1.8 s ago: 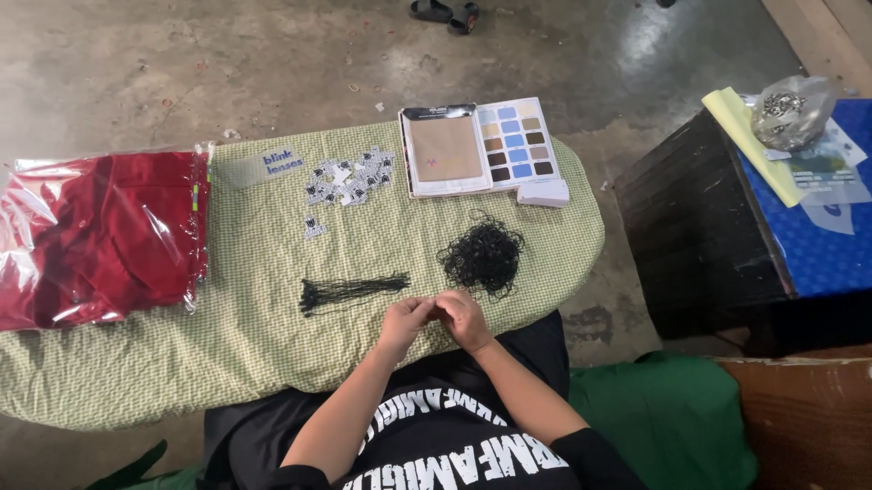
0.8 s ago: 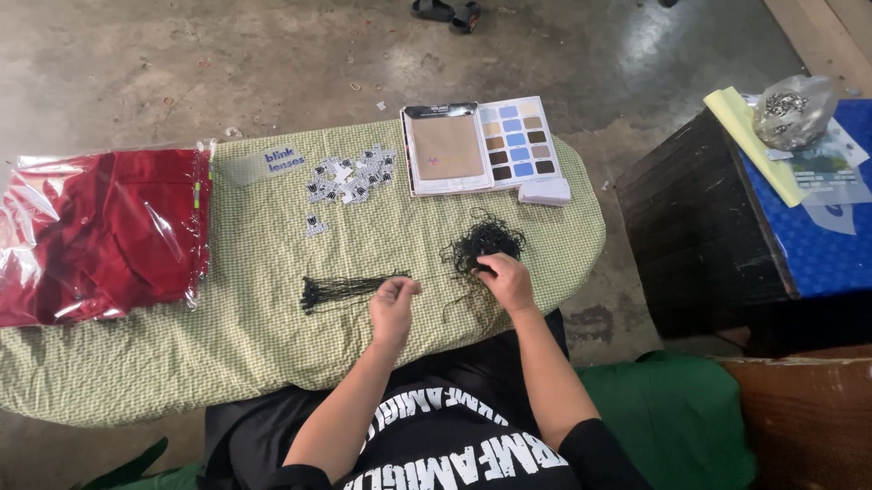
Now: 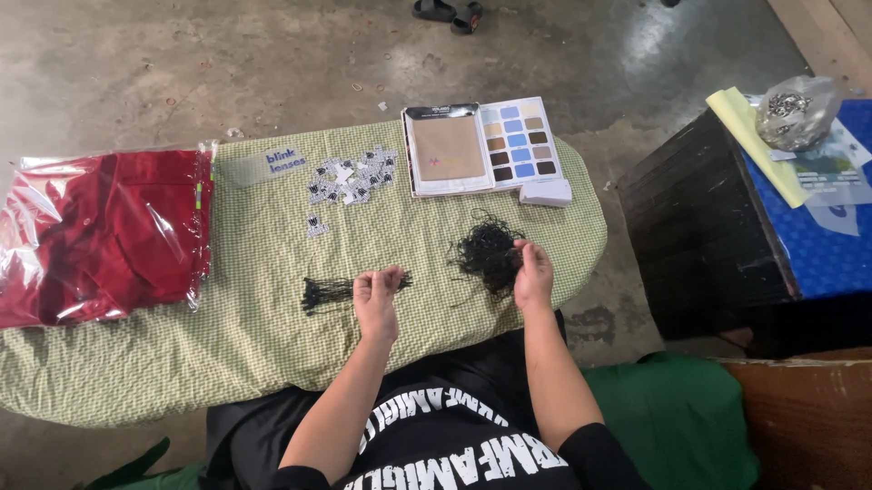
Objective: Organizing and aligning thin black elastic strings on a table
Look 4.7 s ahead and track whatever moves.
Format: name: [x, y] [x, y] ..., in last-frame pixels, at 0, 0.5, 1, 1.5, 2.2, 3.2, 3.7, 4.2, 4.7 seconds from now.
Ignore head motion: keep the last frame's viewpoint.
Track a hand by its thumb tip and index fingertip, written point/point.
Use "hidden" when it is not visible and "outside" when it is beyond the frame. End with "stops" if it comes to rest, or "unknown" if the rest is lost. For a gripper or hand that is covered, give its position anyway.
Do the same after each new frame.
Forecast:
thin black elastic string: [433, 276] [440, 279] [373, 293] [353, 304] [349, 307] [350, 303] [353, 299] [368, 299] hidden
left hand: [374, 273]/[376, 275] [427, 282]/[426, 285] [345, 293]/[342, 289] [314, 320]/[313, 317] [349, 328]/[320, 306] [348, 328]/[316, 305] [345, 323]/[313, 304] [371, 314]/[342, 291] [437, 297]/[431, 277]
right hand: [529, 243]/[519, 251] [446, 279]/[445, 254] [403, 296]/[399, 294] [393, 298]/[392, 300] [387, 300]/[387, 298] [387, 294]/[398, 295] [392, 289]/[402, 287] [457, 264]/[455, 262] [514, 258]/[510, 258]

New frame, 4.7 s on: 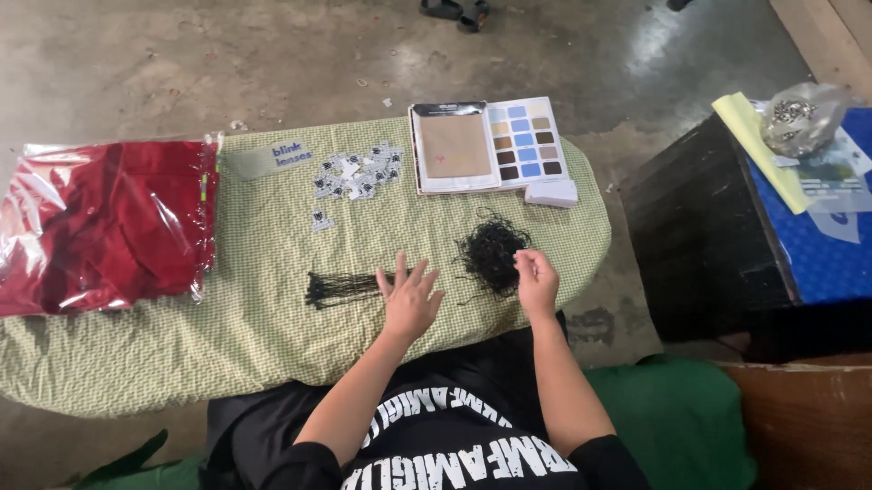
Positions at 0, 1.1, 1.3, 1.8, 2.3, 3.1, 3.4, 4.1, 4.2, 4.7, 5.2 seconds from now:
thin black elastic string: [510, 259] [502, 264] [492, 269] [437, 278] [365, 284] [359, 273] [359, 272] hidden hidden hidden hidden
left hand: [443, 294]/[437, 273] [477, 289]/[474, 258] [483, 283]/[485, 252] [418, 283]/[422, 276] [326, 289]/[328, 283] [306, 269]/[310, 269] [304, 274]/[307, 277] [345, 326]/[324, 298] [345, 329]/[321, 301] [352, 314]/[320, 280] [354, 305]/[320, 276]
right hand: [521, 256]/[517, 255] [535, 246]/[528, 245] [513, 250]/[507, 249] [456, 269]/[455, 269] [405, 289]/[400, 287] [405, 262]/[401, 265] [405, 262]/[402, 269] [379, 306]/[388, 264] [381, 309]/[389, 265] [376, 309]/[388, 262] [371, 309]/[385, 262]

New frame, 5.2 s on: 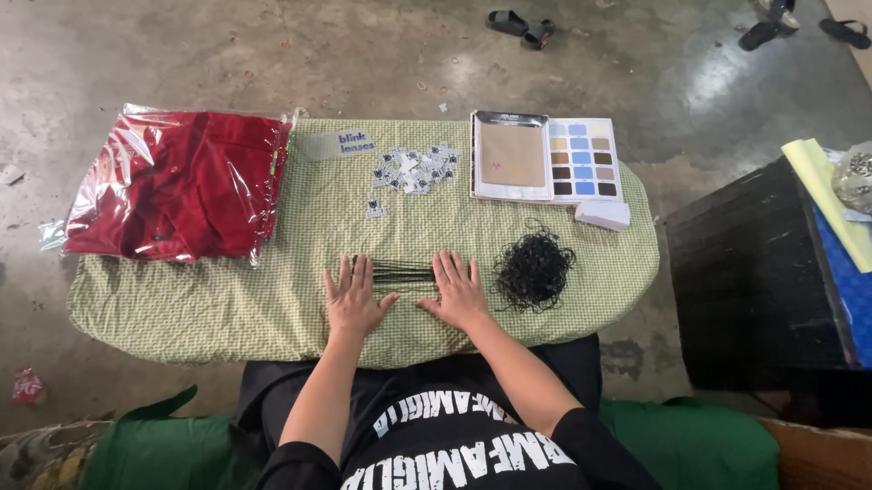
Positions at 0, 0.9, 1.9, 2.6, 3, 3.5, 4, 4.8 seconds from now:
thin black elastic string: hidden [545, 237] [464, 306] [463, 301] [421, 319] [413, 308] [412, 274] [404, 260]
left hand: [400, 294]/[370, 262] [450, 312]/[435, 275] [457, 307]/[462, 319] [443, 315]/[445, 314] [407, 317]/[408, 312] [373, 323]/[371, 318] [369, 283]/[367, 279] [361, 257]/[359, 251]
right hand: [415, 301]/[434, 259] [555, 240]/[555, 237] [460, 307]/[455, 304] [475, 300]/[480, 269] [431, 325]/[428, 325] [459, 308]/[452, 303] [459, 277]/[451, 275] [452, 259]/[445, 259]

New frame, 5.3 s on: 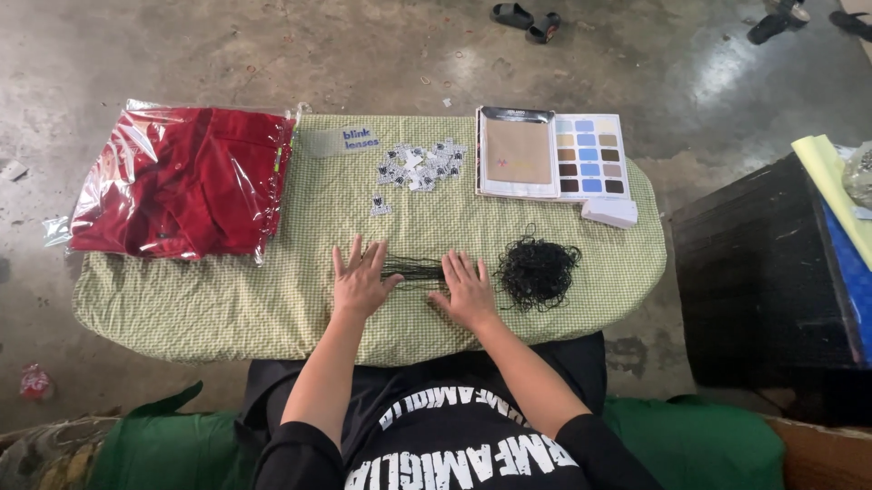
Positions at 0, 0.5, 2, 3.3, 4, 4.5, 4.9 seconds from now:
thin black elastic string: hidden hidden hidden [529, 292] [511, 282] [526, 301] [490, 295]
left hand: [405, 275]/[384, 243] [395, 285]/[373, 263] [395, 309]/[376, 274] [464, 322]/[462, 308] [508, 313]/[511, 280] [513, 304]/[514, 304] [462, 300]/[464, 296]
right hand: [427, 293]/[442, 258] [426, 297]/[442, 260] [494, 291]/[501, 266] [522, 310]/[527, 315] [511, 282]/[515, 283] [574, 264]/[575, 255] [553, 268]/[554, 262]

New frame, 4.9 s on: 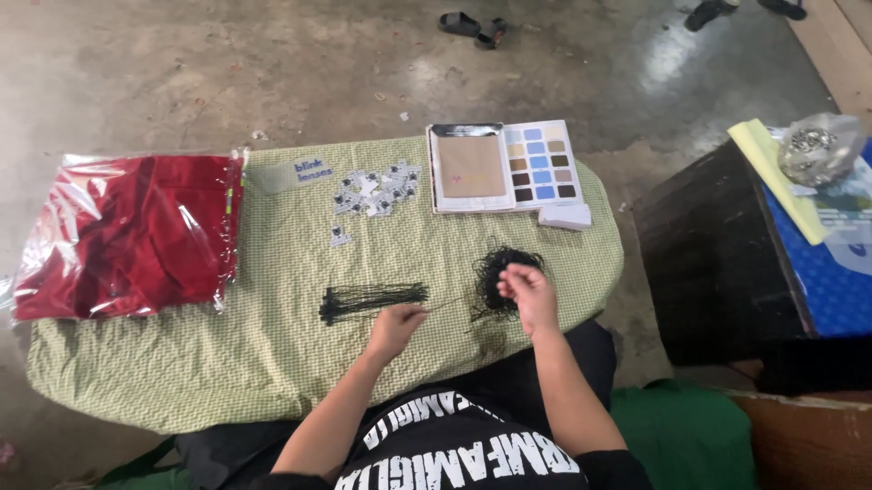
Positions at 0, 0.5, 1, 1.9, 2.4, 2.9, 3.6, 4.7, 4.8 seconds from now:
thin black elastic string: [451, 308] [378, 316] [373, 321] [370, 315] [372, 317] [376, 314] [371, 320] stops
thin black elastic string: hidden hidden hidden hidden hidden hidden [496, 292] [459, 317] [457, 315]
left hand: [423, 316]/[425, 311] [325, 330]/[328, 325] [324, 332]/[326, 328] [351, 343]/[330, 316] [351, 353]/[333, 327] [356, 350]/[339, 327] [434, 331]/[430, 314] [450, 326]/[453, 319] [450, 324]/[453, 318]
right hand: [510, 273]/[510, 268] [427, 310]/[423, 307] [419, 315]/[418, 316] [414, 306]/[417, 307] [419, 306]/[422, 309] [430, 299]/[434, 304] [500, 285]/[506, 276] [464, 314]/[460, 314] [461, 312]/[457, 306]

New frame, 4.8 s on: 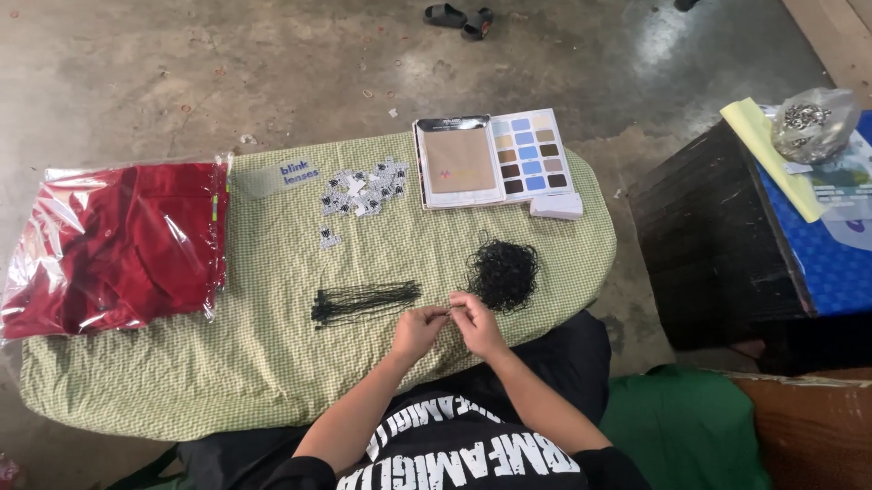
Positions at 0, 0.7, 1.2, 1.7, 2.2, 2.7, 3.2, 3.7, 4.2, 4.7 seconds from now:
thin black elastic string: [451, 310] [438, 300] [404, 306] [371, 313] [348, 322] [346, 326] [345, 327] [343, 318] [342, 323] [349, 322]
left hand: [444, 320]/[447, 314] [412, 315]/[413, 311] [376, 309]/[378, 305] [334, 325]/[337, 320] [318, 334]/[318, 330] [346, 344]/[327, 320] [344, 342]/[318, 319] [345, 352]/[321, 328] [343, 355]/[322, 334] [343, 343]/[325, 331]
right hand: [454, 308]/[450, 301] [504, 285]/[496, 266] [440, 303]/[435, 303] [434, 301]/[426, 297] [410, 312]/[402, 308] [403, 314]/[400, 310] [402, 307]/[402, 306] [402, 303]/[408, 308] [404, 306]/[409, 304] [433, 296]/[435, 297]

